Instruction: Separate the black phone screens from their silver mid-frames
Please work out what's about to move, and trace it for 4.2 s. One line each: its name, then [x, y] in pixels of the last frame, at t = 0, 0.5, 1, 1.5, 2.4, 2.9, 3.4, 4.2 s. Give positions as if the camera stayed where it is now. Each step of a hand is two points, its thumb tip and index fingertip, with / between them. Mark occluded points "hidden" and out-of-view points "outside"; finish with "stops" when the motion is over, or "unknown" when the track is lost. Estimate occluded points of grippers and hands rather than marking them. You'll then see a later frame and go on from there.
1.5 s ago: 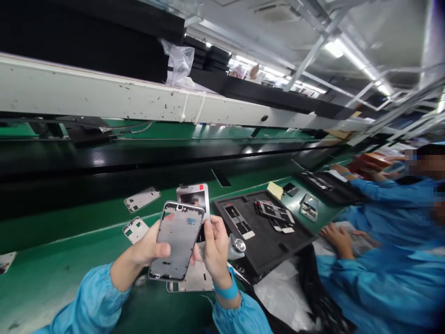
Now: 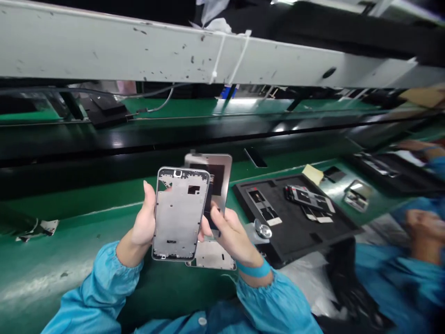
silver phone mid-frame: [180, 214] [177, 227] [170, 191] [179, 198] [169, 207] [172, 200] [188, 251] [168, 201]
black phone screen: [211, 188] [213, 202] [215, 216] [194, 192] [176, 205] [182, 195] [196, 248] [169, 199]
left hand: [139, 179]/[209, 205] [142, 184]/[183, 158] [146, 172]/[156, 144] [176, 190]/[173, 162] [171, 202]/[167, 169] [160, 181]/[174, 162] [185, 199]/[213, 201] [145, 164]/[157, 163]

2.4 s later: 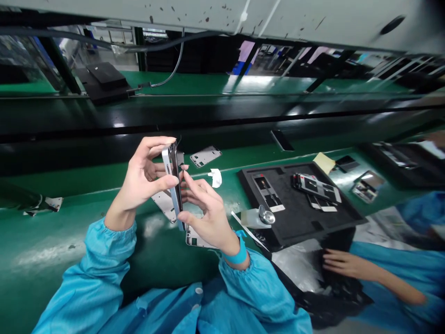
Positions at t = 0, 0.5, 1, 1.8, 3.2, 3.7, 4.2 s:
silver phone mid-frame: [172, 187] [175, 180] [192, 231] [171, 181] hidden hidden hidden
silver phone mid-frame: [206, 156] [206, 156] [206, 156] [206, 156] [236, 148] [184, 157] [120, 218]
black phone screen: [179, 186] [184, 177] [197, 228] [172, 180] [225, 145] stops
left hand: [176, 181]/[172, 145] [164, 159]/[178, 140] [192, 178]/[221, 182] [147, 138]/[160, 140] [241, 145]/[234, 136] [185, 176]/[173, 151] [140, 240]/[141, 214]
right hand: [178, 219]/[180, 172] [179, 205]/[181, 178] [215, 184]/[215, 215] [180, 212]/[187, 232] unknown

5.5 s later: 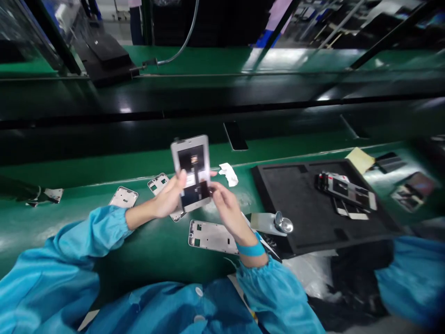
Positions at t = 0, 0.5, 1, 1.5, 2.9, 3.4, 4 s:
silver phone mid-frame: [165, 195] [171, 198] [119, 222] [127, 224] [201, 306] [177, 226] [182, 204]
black phone screen: [193, 173] [255, 210] [224, 194] [187, 252] [206, 321] [179, 235] [192, 218]
left hand: [187, 170]/[218, 179] [157, 199]/[174, 182] [91, 215]/[107, 159] [68, 219]/[102, 156] [176, 228]/[209, 220] [124, 157]/[161, 162] [111, 158]/[162, 151]
right hand: [205, 189]/[202, 194] [272, 213]/[240, 199] [216, 229]/[216, 195] [200, 281]/[191, 237] [221, 243]/[218, 258] [208, 255]/[197, 278] [194, 268]/[186, 270]

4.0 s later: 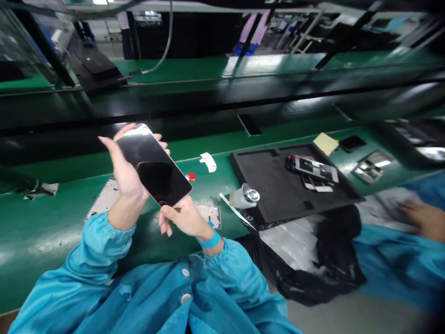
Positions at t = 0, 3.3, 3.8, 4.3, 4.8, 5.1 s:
silver phone mid-frame: [205, 217] [149, 205] [149, 202] [153, 187] [175, 194] [173, 184]
black phone screen: [154, 167] [210, 130] stops
black phone screen: hidden [259, 177] [267, 181] [240, 175] [188, 163] [185, 147]
stack of phone screens: [312, 172] [250, 180] [255, 183] stops
left hand: [97, 131]/[136, 128] [111, 163]/[147, 155] [110, 152]/[147, 146] [113, 149]/[150, 134] [147, 152]/[185, 151] [135, 137]/[175, 135]
right hand: [160, 209]/[163, 227] [242, 179]/[254, 176] [246, 174]/[263, 177] unknown

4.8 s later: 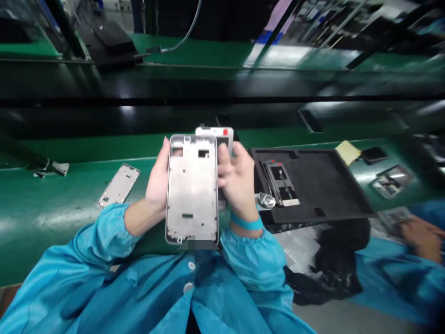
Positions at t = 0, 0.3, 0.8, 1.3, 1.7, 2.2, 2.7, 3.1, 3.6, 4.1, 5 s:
silver phone mid-frame: [193, 189] [191, 179] [180, 181] [185, 176] [155, 168] [152, 179] [145, 167] [136, 162] [139, 164] [154, 171] [153, 170]
black phone screen: [217, 158] [216, 139] [201, 143] [205, 148] [168, 129] [174, 147] [182, 170] [188, 186] [185, 189] [179, 167] [155, 170]
left hand: [170, 141]/[213, 144] [160, 122]/[205, 124] [166, 188]/[198, 162] [169, 184]/[197, 160] [125, 132]/[172, 140] [122, 129]/[172, 142] [102, 127]/[139, 114] [91, 126]/[128, 115] [107, 128]/[131, 121] [148, 149]/[149, 134] [148, 145]/[155, 130]
right hand: [217, 145]/[213, 156] [221, 135]/[229, 120] [209, 155]/[209, 138] [223, 152]/[215, 163] [206, 166]/[208, 167] [211, 166]/[201, 158] unknown

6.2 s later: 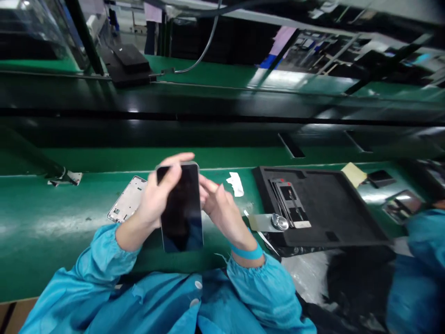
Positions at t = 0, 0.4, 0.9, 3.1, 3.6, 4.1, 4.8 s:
silver phone mid-frame: [181, 207] [154, 186] [156, 181] hidden hidden hidden hidden
silver phone mid-frame: [128, 199] [128, 199] [128, 199] [134, 202] hidden hidden [159, 197]
black phone screen: [181, 208] [157, 186] [159, 181] [232, 145] stops
black phone screen: [293, 204] [293, 204] [293, 204] [304, 206] [263, 210] [243, 184] [217, 196]
left hand: [178, 158]/[191, 156] [126, 134]/[141, 128] [119, 138]/[140, 131] [139, 200]/[114, 177] unknown
right hand: [213, 188]/[190, 209] [183, 211]/[194, 240] [169, 224]/[164, 250] [293, 208]/[303, 213] [315, 231]/[280, 235] [270, 192]/[251, 209] [231, 197]/[222, 211]

